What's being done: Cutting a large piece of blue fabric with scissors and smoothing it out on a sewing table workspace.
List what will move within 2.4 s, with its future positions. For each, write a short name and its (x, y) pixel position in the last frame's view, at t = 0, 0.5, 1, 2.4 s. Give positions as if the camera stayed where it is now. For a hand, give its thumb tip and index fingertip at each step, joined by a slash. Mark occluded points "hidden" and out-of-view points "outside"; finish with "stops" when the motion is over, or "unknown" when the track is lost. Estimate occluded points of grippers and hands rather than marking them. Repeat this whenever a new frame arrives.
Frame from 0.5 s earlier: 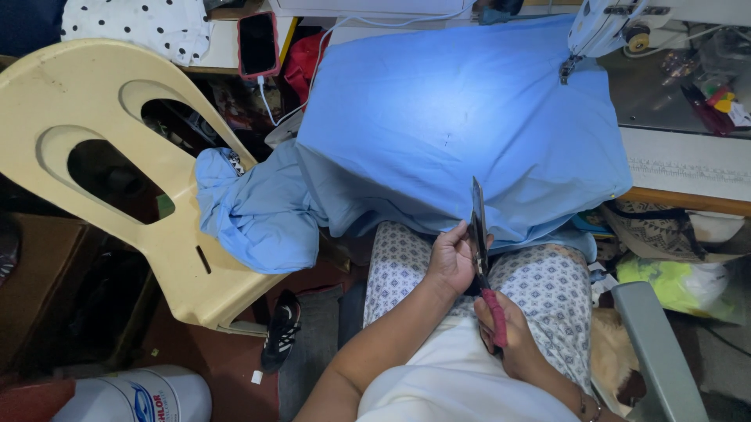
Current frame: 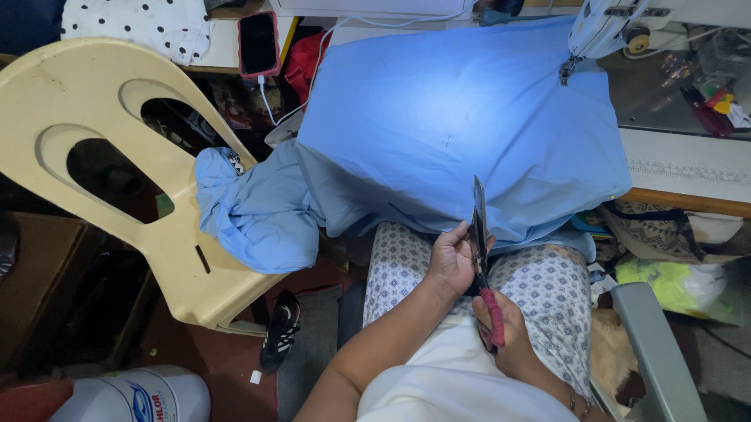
scissors with red handles: (483, 265) (483, 265) (484, 257) (486, 231)
right hand: (475, 297)/(484, 317) (473, 296)/(479, 315) (474, 286)/(478, 302) (478, 253)/(482, 276)

